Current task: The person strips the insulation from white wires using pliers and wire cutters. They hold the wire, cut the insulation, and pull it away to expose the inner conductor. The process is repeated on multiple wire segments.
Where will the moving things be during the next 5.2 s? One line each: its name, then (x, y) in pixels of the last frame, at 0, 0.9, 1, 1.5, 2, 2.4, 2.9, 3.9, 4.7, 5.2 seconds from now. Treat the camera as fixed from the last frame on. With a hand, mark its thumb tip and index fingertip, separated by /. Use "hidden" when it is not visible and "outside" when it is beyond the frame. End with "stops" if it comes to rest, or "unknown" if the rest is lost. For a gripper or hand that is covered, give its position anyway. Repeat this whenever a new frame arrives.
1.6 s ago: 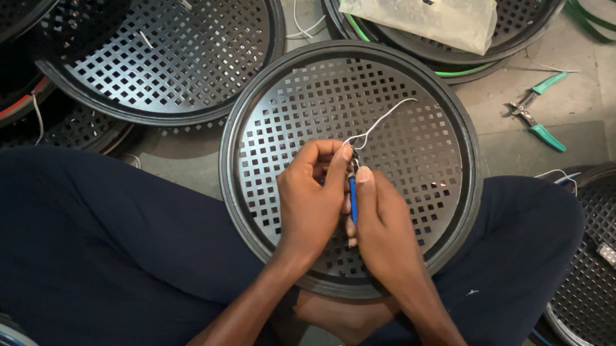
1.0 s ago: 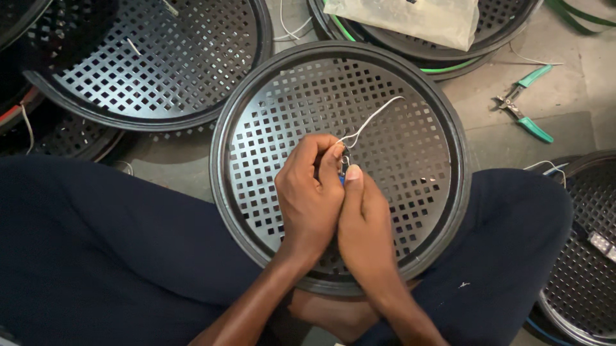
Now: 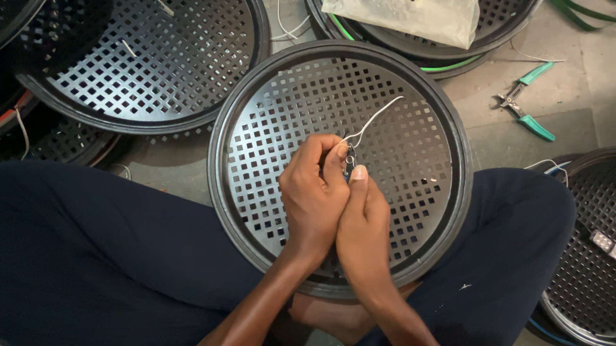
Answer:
right hand: (358, 172)/(333, 187) (367, 169)/(339, 185) (366, 168)/(339, 186) (366, 169)/(331, 170) (362, 171)/(333, 179) (359, 170)/(338, 186) (357, 169)/(335, 182) (356, 168)/(333, 177) stops

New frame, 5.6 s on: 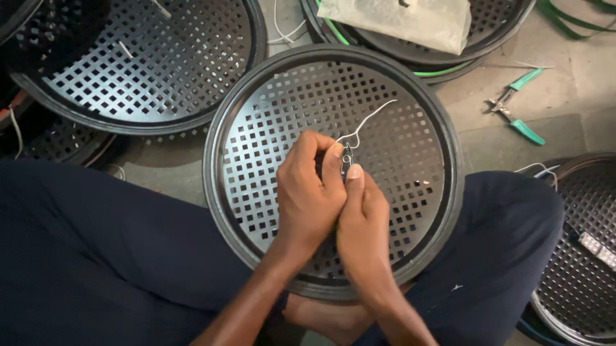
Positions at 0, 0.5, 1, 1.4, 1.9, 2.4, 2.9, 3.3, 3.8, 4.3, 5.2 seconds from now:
blue-handled wire cutters: (345, 176) (362, 179) (369, 186) (374, 189) (371, 189) (366, 189) (365, 189) (366, 188) (365, 191) stops
long white wire: (356, 133) (370, 128) (366, 134) (365, 138) (363, 139) (360, 138) (359, 138) (359, 136) (364, 141) stops
left hand: (339, 146)/(331, 151) (350, 141)/(345, 142) (355, 164)/(340, 158) (357, 164)/(342, 160) (356, 163)/(337, 164) (356, 161)/(335, 164) (356, 162)/(338, 164) (358, 159)/(341, 164) (353, 158)/(347, 161) stops
right hand: (357, 169)/(332, 175) (365, 162)/(351, 178) (372, 167)/(355, 184) (377, 167)/(358, 188) (375, 167)/(354, 185) (372, 167)/(350, 183) (373, 166)/(350, 183) (374, 164)/(351, 182) (375, 177)/(355, 189) (378, 178)/(357, 191) (367, 176)/(353, 193)

